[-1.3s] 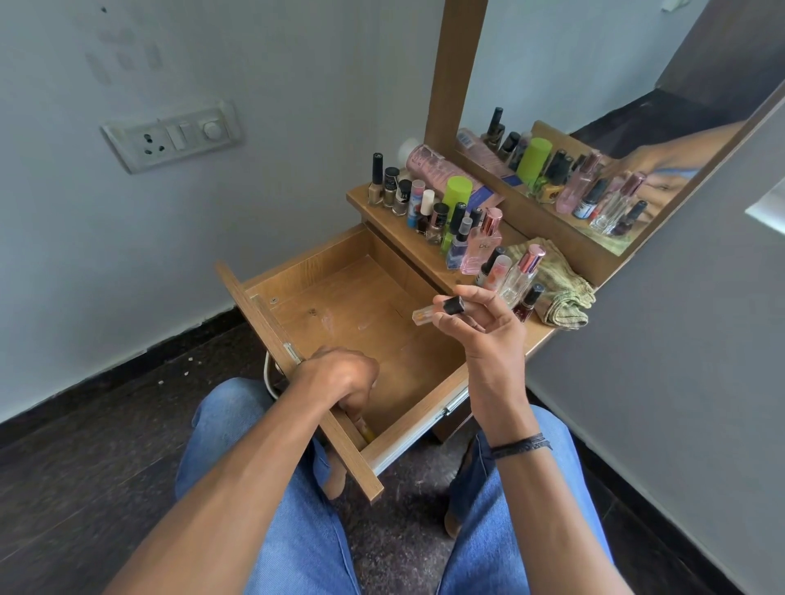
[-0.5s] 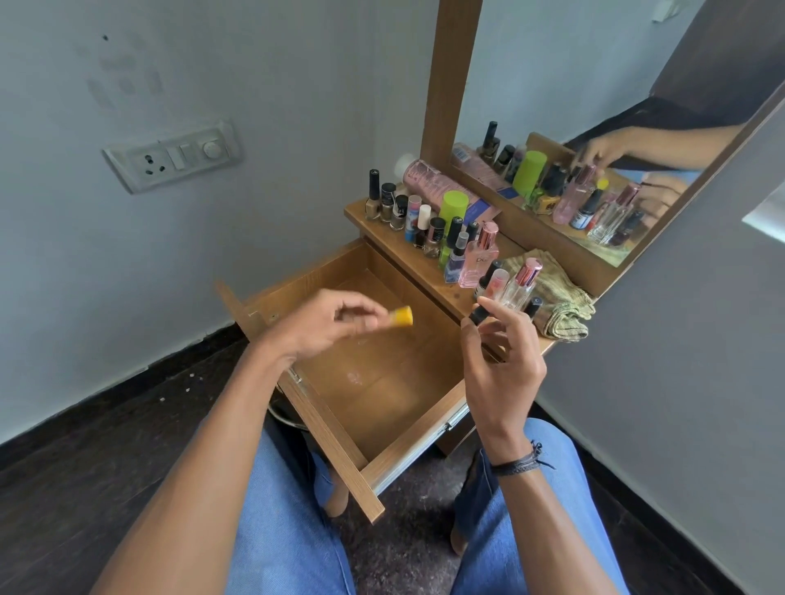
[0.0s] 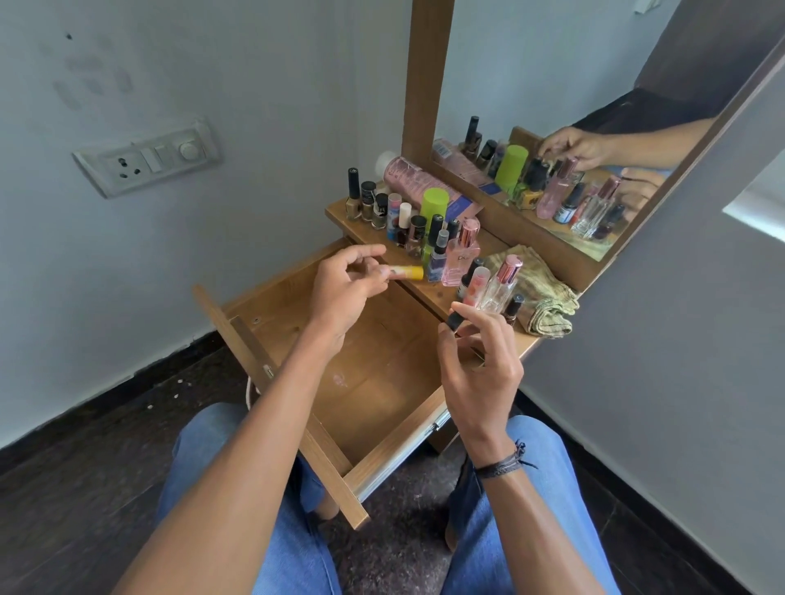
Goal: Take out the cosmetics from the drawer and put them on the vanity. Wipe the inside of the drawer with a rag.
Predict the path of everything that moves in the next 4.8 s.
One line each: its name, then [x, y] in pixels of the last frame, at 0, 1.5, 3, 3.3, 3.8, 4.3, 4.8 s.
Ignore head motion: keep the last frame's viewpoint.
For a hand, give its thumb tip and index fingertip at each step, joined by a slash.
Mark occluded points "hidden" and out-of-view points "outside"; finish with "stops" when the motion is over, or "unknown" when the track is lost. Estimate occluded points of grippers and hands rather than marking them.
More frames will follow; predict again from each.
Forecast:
peach lip gloss with black cap: [454, 324] [493, 321] stops
pink lip balm tube with yellow base: [401, 272] [410, 245] stops
beige checked rag: [541, 294] [541, 294] [541, 294] [541, 294] [541, 287] [609, 351] [473, 462]
left hand: [385, 273]/[383, 251] [407, 270]/[399, 236] [405, 274]/[409, 271] [381, 272]/[398, 272] [311, 251]/[327, 235] [259, 324]/[271, 301] [247, 347]/[255, 315]
right hand: [449, 327]/[457, 306] [486, 323]/[499, 304] [483, 321]/[521, 312] [567, 303]/[574, 300] [532, 296]/[537, 282] [627, 351]/[626, 342] [487, 442]/[485, 447]

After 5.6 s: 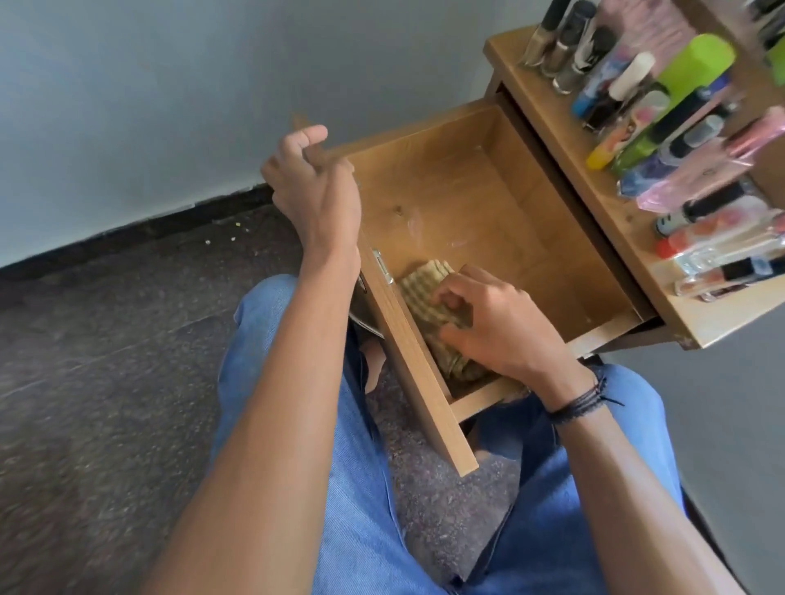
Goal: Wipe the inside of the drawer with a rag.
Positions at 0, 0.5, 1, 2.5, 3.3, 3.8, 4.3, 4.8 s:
beige checked rag: [438, 317] [436, 304] [494, 192] [447, 182] [457, 183] [384, 202] [396, 237] [448, 194]
left hand: [343, 176]/[332, 136] [339, 189]/[338, 132] [331, 194]/[337, 133] [335, 190]/[319, 129] [339, 181]/[297, 124] [343, 174]/[286, 148] [343, 172]/[289, 139] [341, 169]/[292, 127]
right hand: [439, 326]/[436, 301] [435, 307]/[425, 265] [492, 175]/[476, 142] [448, 189]/[438, 166] [449, 182]/[451, 158] [366, 212]/[361, 191] [384, 246]/[372, 222] [442, 193]/[442, 159]

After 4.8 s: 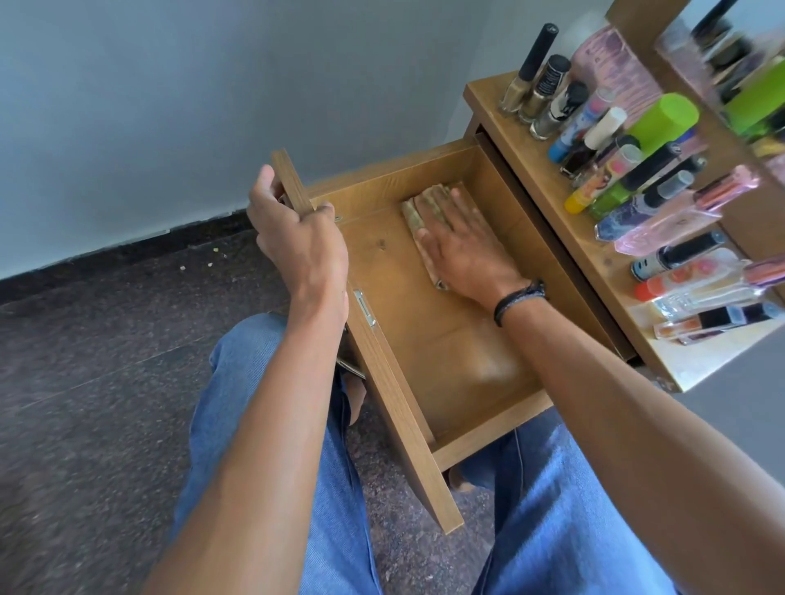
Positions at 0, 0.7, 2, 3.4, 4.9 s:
beige checked rag: [429, 229] [472, 296] [442, 242] [443, 225] [378, 274]
left hand: [322, 209]/[271, 166] [320, 214]/[270, 170] [320, 217]/[265, 169] [319, 227]/[252, 163] [315, 219]/[257, 168]
right hand: [424, 229]/[423, 195] [470, 279]/[485, 266] [432, 228]/[436, 198] [432, 213]/[434, 193] [382, 290]/[365, 260]

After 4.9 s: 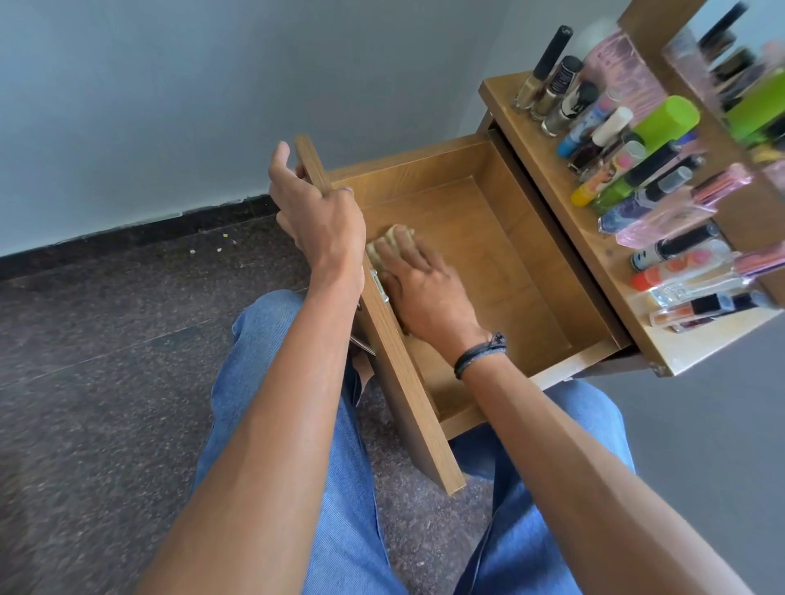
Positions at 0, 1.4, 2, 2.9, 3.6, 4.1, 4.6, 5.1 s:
beige checked rag: [390, 258] [497, 285] [420, 334] [429, 339] [483, 332] [431, 347] [400, 283] [402, 293]
left hand: [335, 201]/[283, 149] [330, 203]/[288, 149] [330, 204]/[290, 150] [331, 200]/[292, 148] [333, 201]/[298, 149] stops
right hand: [393, 274]/[378, 244] [490, 278]/[483, 243] [434, 344]/[400, 293] [449, 359]/[427, 318] [486, 334]/[478, 287] [438, 367]/[415, 311] [408, 305]/[388, 271] [411, 305]/[404, 286]

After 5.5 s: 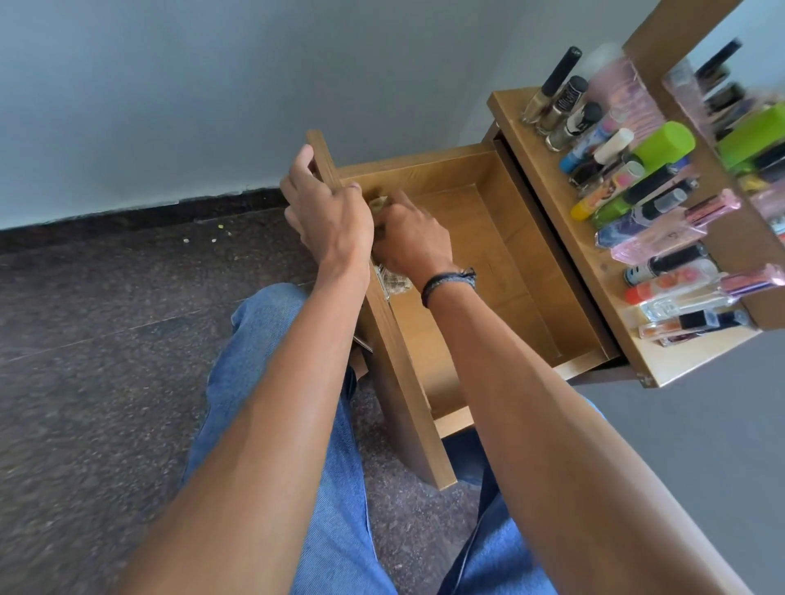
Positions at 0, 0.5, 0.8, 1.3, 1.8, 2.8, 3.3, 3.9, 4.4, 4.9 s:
beige checked rag: [386, 243] [453, 216] [462, 219] [511, 324] [433, 345] [393, 259] [414, 241] [465, 247] [509, 327] [425, 345]
right hand: [376, 237]/[375, 223] [455, 211]/[439, 191] [467, 225]/[454, 200] [507, 317]/[508, 297] [440, 352]/[440, 329] [388, 239]/[378, 234] [407, 232]/[401, 204] [472, 232]/[469, 213] [516, 321]/[507, 296] [442, 351]/[423, 315]

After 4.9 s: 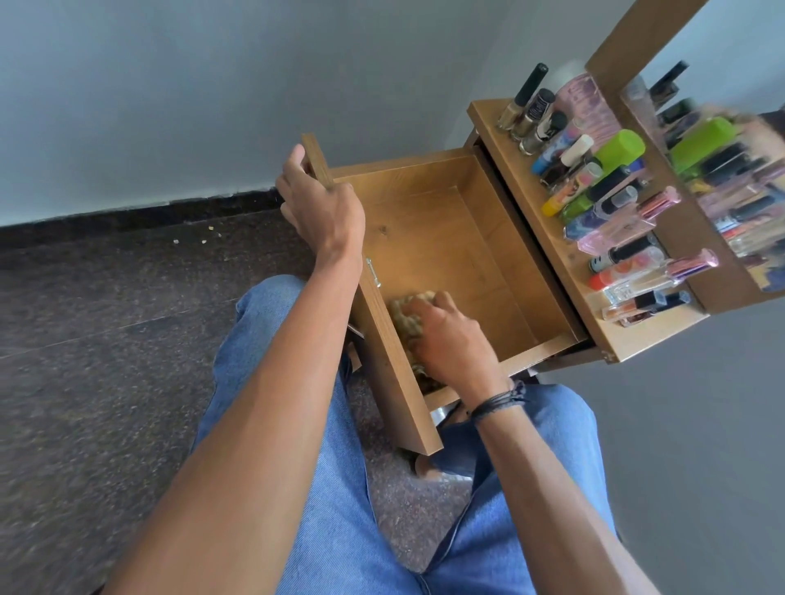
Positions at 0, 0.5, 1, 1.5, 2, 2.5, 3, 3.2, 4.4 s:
beige checked rag: [412, 331] [390, 279] [381, 246] [398, 232] [438, 224] [478, 294] [463, 328] [413, 329] [598, 390]
left hand: [333, 197]/[306, 152] [336, 194]/[307, 154] [336, 194]/[304, 152] [336, 190]/[300, 144] [380, 169]/[335, 131] [381, 164]/[327, 131] [371, 172]/[331, 120] [370, 174]/[336, 120] [596, 328]/[592, 323]
right hand: [428, 336]/[410, 304] [390, 276]/[369, 258] [376, 233]/[363, 221] [399, 213]/[387, 198] [444, 210]/[443, 196] [478, 281]/[472, 258] [456, 307]/[459, 308] [433, 337]/[426, 329] [637, 403]/[603, 349]

